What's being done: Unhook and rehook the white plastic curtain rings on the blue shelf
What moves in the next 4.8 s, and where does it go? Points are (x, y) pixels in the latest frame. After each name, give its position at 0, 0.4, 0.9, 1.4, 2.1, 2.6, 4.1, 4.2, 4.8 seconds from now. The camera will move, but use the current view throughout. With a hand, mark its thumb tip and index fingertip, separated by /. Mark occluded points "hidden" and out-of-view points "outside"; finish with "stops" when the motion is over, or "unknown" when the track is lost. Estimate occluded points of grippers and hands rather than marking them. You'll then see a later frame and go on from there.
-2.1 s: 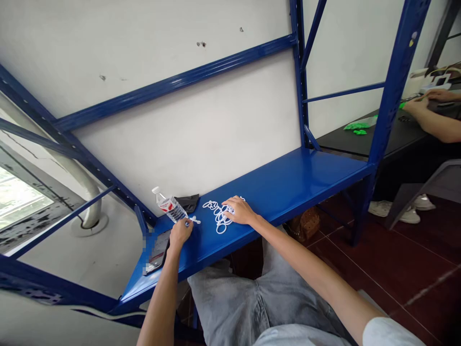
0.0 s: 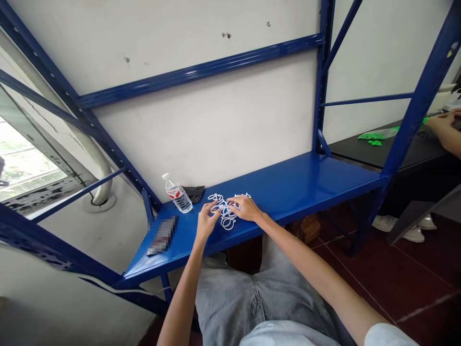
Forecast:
left hand: (220, 208)/(220, 201) (227, 209)/(227, 202) (231, 211)/(229, 203) (236, 219)/(233, 214) (224, 212)/(228, 212) (217, 217)/(225, 213) (228, 194)/(228, 197) (233, 195)/(232, 198) (219, 198)/(221, 200)
right hand: (230, 207)/(224, 200) (229, 206)/(227, 207) (232, 205)/(231, 207) (236, 200)/(234, 201) (237, 198)/(232, 198) (237, 198)/(232, 199) (233, 199)/(230, 189) (233, 198)/(230, 188) (232, 200)/(229, 199)

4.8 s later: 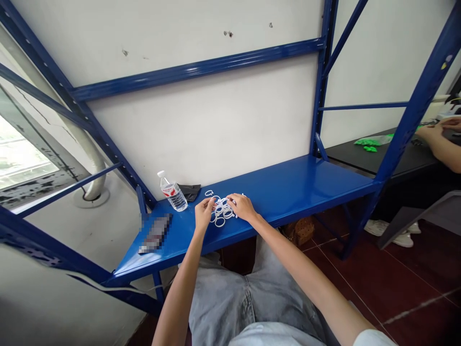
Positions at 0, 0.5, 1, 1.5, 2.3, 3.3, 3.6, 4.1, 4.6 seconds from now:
left hand: (214, 198)/(216, 200) (202, 207)/(200, 204) (224, 208)/(226, 208) (224, 209)/(226, 204) (217, 208)/(221, 211) (205, 208)/(209, 207) (214, 208)/(218, 209) stops
right hand: (228, 201)/(225, 199) (231, 198)/(226, 198) (230, 200)/(226, 201) (230, 200)/(226, 202) (221, 212)/(222, 203) (226, 199)/(226, 194) (225, 203)/(221, 202) (227, 202)/(227, 204) (232, 198)/(230, 202)

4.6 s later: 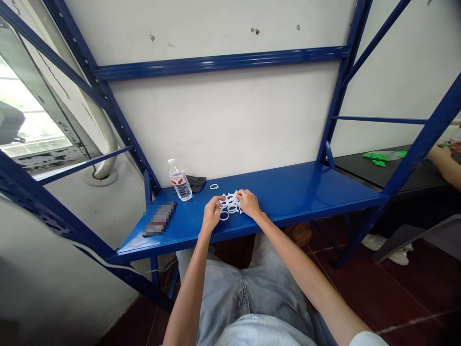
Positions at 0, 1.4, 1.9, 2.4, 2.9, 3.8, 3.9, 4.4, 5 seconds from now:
left hand: (218, 203)/(225, 200) (209, 193)/(210, 195) (216, 193)/(217, 194) (230, 204)/(229, 195) (228, 204)/(229, 196) (230, 206)/(231, 203) (230, 207)/(231, 202) (230, 208)/(229, 205) (230, 206)/(228, 208)
right hand: (238, 194)/(235, 198) (238, 193)/(235, 195) (235, 194)/(236, 191) (230, 200)/(231, 193) (233, 199)/(234, 193) (237, 200)/(236, 197) (235, 203)/(234, 201) (234, 206)/(232, 203) (232, 200)/(233, 201)

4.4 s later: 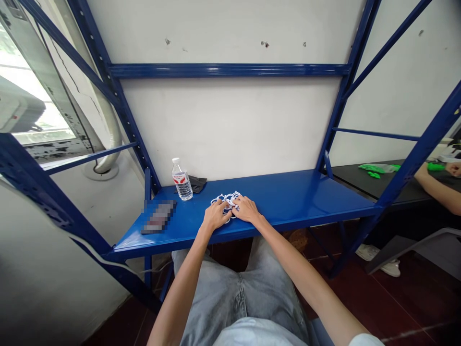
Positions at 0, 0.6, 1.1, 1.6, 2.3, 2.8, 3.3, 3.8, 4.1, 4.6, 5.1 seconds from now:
white plastic curtain ring: hidden hidden hidden hidden hidden hidden hidden hidden hidden (247, 193) (264, 190)
left hand: (230, 210)/(230, 207) (230, 208)/(228, 210) (227, 204)/(225, 210) (225, 201)/(222, 209) (225, 203)/(226, 204) (224, 202)/(226, 204) (225, 201)/(225, 208) (224, 202)/(225, 207) (230, 204)/(229, 207) (235, 205)/(234, 198) (252, 205)/(250, 198)
right hand: (234, 208)/(232, 205) (233, 202)/(233, 203) (237, 195)/(237, 199) (239, 192)/(240, 200) (238, 194)/(236, 197) (238, 194)/(235, 196) (236, 198)/(235, 199) (229, 206)/(228, 202) (236, 199)/(231, 200) (250, 191)/(245, 187) (266, 189)/(261, 186)

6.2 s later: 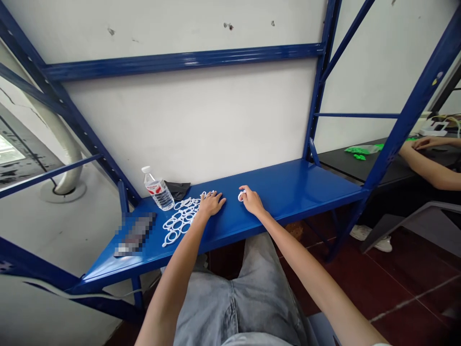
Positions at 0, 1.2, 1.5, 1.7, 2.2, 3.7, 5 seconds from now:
white plastic curtain ring: hidden hidden hidden hidden hidden (232, 205) (246, 194)
left hand: (225, 198)/(223, 194) (238, 202)/(238, 196) (240, 197)/(240, 201) (239, 195)/(236, 207) (241, 195)/(237, 207) (234, 198)/(234, 198) (228, 206)/(235, 199)
right hand: (244, 193)/(238, 189) (243, 195)/(239, 198) (240, 195)/(239, 198) (239, 196)/(238, 201) (241, 192)/(239, 203) (234, 205)/(234, 207) (234, 202)/(236, 206)

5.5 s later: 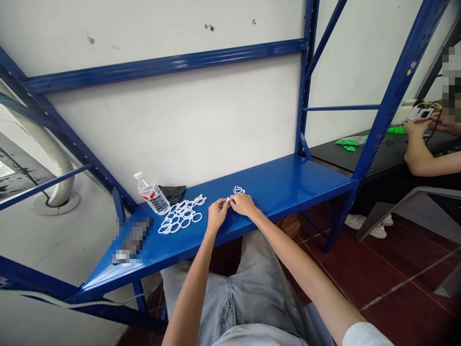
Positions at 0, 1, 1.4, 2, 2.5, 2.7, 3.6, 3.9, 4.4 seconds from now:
white plastic curtain ring: (228, 201) (237, 192) (239, 191) hidden hidden hidden hidden hidden hidden
white plastic curtain ring: hidden hidden (224, 203) (230, 201) (235, 203) (233, 201) (231, 198) (230, 200) (237, 191)
left hand: (228, 201)/(229, 201) (218, 209)/(225, 202) (222, 204)/(225, 198) (227, 203)/(228, 198) (235, 203)/(234, 204) (232, 202)/(232, 204) (231, 199)/(232, 209) (226, 198)/(228, 206) (205, 209)/(202, 204)
right hand: (231, 200)/(230, 203) (235, 195)/(232, 191) (229, 205)/(224, 202) (230, 200)/(229, 199) (233, 202)/(229, 198) (231, 201)/(229, 197) (229, 193)/(233, 206) (226, 198)/(229, 203) (234, 192)/(234, 187)

